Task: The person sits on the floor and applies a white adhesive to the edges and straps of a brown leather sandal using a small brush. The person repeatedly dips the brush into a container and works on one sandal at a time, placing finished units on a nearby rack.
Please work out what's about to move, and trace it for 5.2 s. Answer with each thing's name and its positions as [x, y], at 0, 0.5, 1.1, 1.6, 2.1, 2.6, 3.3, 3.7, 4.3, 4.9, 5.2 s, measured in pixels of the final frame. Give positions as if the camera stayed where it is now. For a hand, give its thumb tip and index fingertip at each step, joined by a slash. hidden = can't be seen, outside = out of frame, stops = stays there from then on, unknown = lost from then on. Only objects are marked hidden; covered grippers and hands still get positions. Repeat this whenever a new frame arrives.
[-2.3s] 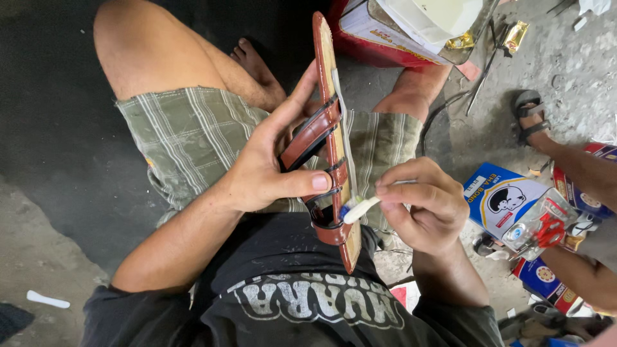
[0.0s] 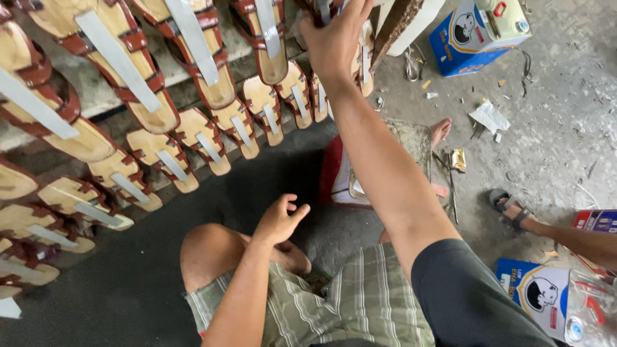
brown leather sandal: hidden hidden [432, 37] [349, 263] [332, 267] [341, 270] [343, 268] [341, 270] [353, 304] [349, 307] [349, 312]
white and blue toothbrush: hidden hidden [445, 71] [392, 315] [429, 250] [433, 237] [385, 301] [384, 312] [388, 310] [385, 310] [390, 307]
left hand: [306, 208]/[292, 197] [305, 208]/[292, 198] [306, 206]/[293, 194] [335, 290]/[332, 213] [342, 306]/[310, 249] [355, 316]/[322, 275] [358, 326]/[348, 306] [356, 328]/[345, 309] outside/[341, 307] outside/[337, 293] outside/[340, 285]

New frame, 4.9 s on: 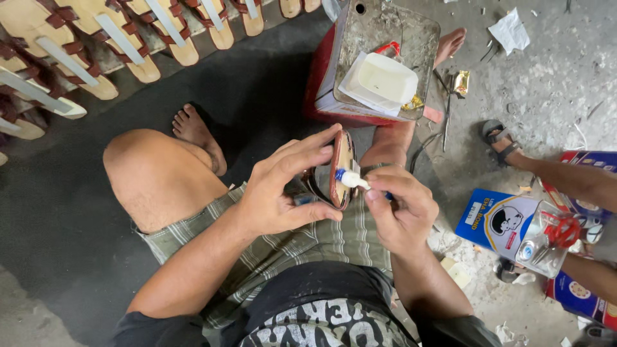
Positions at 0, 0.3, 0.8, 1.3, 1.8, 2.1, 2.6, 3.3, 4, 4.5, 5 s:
brown leather sandal: [338, 170] [337, 177] [329, 197] [322, 210] [321, 210] [323, 210] [310, 218] [313, 172] [330, 200] stops
white and blue toothbrush: [372, 187] [380, 183] [376, 177] [383, 172] [376, 191] [378, 189] [365, 160] [421, 110] [377, 179] [369, 179] [371, 173]
left hand: [337, 222]/[329, 149] [336, 220]/[332, 145] [324, 203]/[331, 135] [319, 186]/[333, 137] [313, 171]/[327, 128] [316, 174]/[330, 135] [282, 147]/[322, 137] [297, 147]/[294, 100] [323, 198]/[317, 127] [325, 198]/[324, 129] [325, 198]/[325, 125]
right hand: [371, 189]/[375, 182] [380, 184]/[384, 179] [377, 177]/[379, 174] [386, 175]/[388, 172] [380, 187]/[380, 184] [386, 184]/[384, 178] [372, 172]/[369, 161] [406, 104]/[406, 98] [369, 179]/[371, 171] [369, 174]/[372, 169] [369, 173]/[372, 168]

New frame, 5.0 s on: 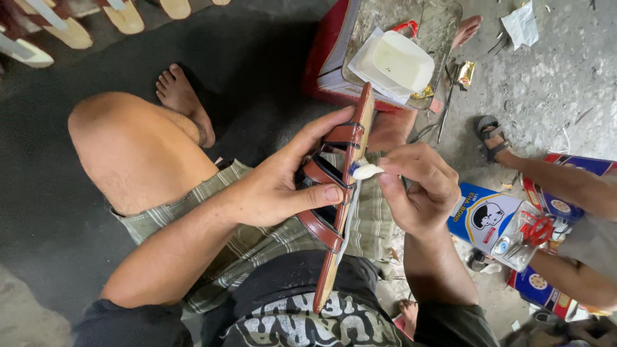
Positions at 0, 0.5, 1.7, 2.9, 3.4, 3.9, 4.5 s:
brown leather sandal: [340, 195] [338, 189] [324, 162] [307, 79] [307, 87] [329, 82] [331, 89]
white and blue toothbrush: [386, 170] [382, 172] [366, 207] [414, 89] [445, 106] [368, 134] [374, 132]
left hand: [341, 196]/[347, 111] [337, 183]/[339, 100] [314, 166]/[301, 78] [282, 105]/[316, 92] [282, 109]/[311, 90] [304, 123]/[331, 96] [307, 133]/[333, 103]
right hand: [382, 168]/[388, 165] [379, 173]/[385, 168] [365, 193]/[368, 188] [412, 102]/[411, 90] [422, 97]/[422, 91] [371, 133]/[373, 126] [371, 136]/[374, 132]

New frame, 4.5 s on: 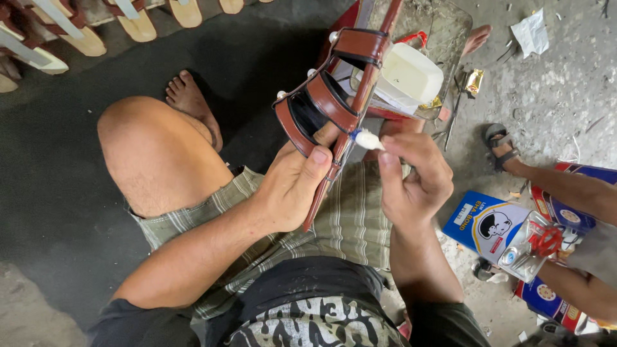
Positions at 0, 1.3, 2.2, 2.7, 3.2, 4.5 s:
brown leather sandal: [345, 104] [326, 100] [329, 101] [319, 98] [319, 97] [389, 153]
white and blue toothbrush: [387, 147] [359, 181] [357, 179] [351, 185] [348, 187] [408, 223]
left hand: [320, 149]/[346, 117] [311, 137]/[332, 94] [309, 139]/[332, 97] [302, 129]/[323, 89] [298, 126]/[317, 86] [345, 162]/[350, 150]
right hand: [383, 150]/[387, 147] [361, 175]/[365, 174] [359, 175]/[365, 174] [351, 183]/[356, 182] [348, 186]/[352, 185] [401, 202]/[418, 197]

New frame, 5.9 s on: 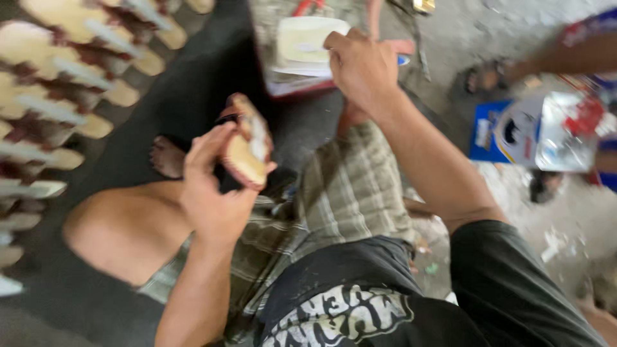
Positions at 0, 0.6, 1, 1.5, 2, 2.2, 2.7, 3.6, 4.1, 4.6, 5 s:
brown leather sandal: [246, 143] [247, 142] [236, 134] [234, 130] [249, 134] [251, 137] [263, 171] [256, 180] [257, 186] [253, 193] [254, 191]
white and blue toothbrush: [355, 53] [343, 89] [302, 179] [305, 187] [303, 175] [304, 179] [301, 121] [306, 131] [305, 124] [307, 137] [307, 140]
left hand: [270, 165]/[226, 132] [262, 171]/[228, 180] [263, 169]/[236, 184] [258, 168]/[241, 169] [265, 171]/[244, 158] [270, 169]/[242, 149] [272, 199]/[242, 143] [266, 204]/[241, 142] [260, 201]/[241, 136] [254, 197]/[238, 134] [252, 194]/[240, 130]
right hand: [334, 52]/[330, 46] [350, 93]/[347, 85] [306, 183]/[301, 175] [305, 191]/[304, 182] [302, 179]/[303, 171] [303, 183]/[301, 175] [307, 126]/[304, 117] [306, 128]/[301, 121] [305, 127]/[304, 122] [309, 136]/[308, 135] [309, 137]/[306, 133]

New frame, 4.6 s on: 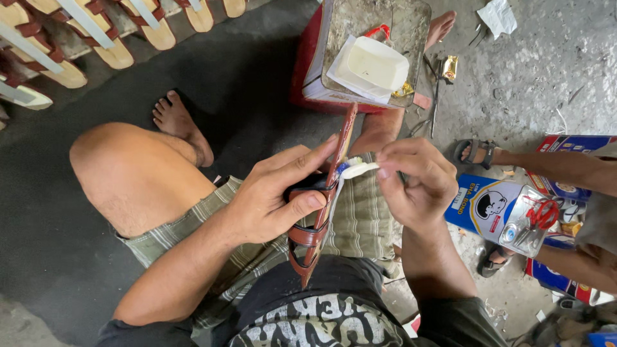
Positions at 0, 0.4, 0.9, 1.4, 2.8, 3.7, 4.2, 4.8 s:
brown leather sandal: [325, 198] [324, 196] [318, 187] [314, 185] [300, 145] stops
white and blue toothbrush: [380, 165] [378, 167] [364, 175] [363, 176] [427, 99] [346, 174] [347, 188] [349, 183]
left hand: [325, 203]/[332, 138] [324, 199]/[331, 134] [314, 183]/[317, 120] [313, 178]/[315, 114] [274, 137]/[288, 105] [299, 174]/[299, 108] [296, 167]/[294, 103] [296, 166]/[296, 105]
right hand: [378, 165]/[384, 164] [378, 165]/[383, 162] [363, 173]/[370, 172] [363, 175]/[369, 173] [400, 93]/[398, 86] [345, 175]/[348, 169] [343, 183]/[346, 177] [346, 183]/[350, 176]

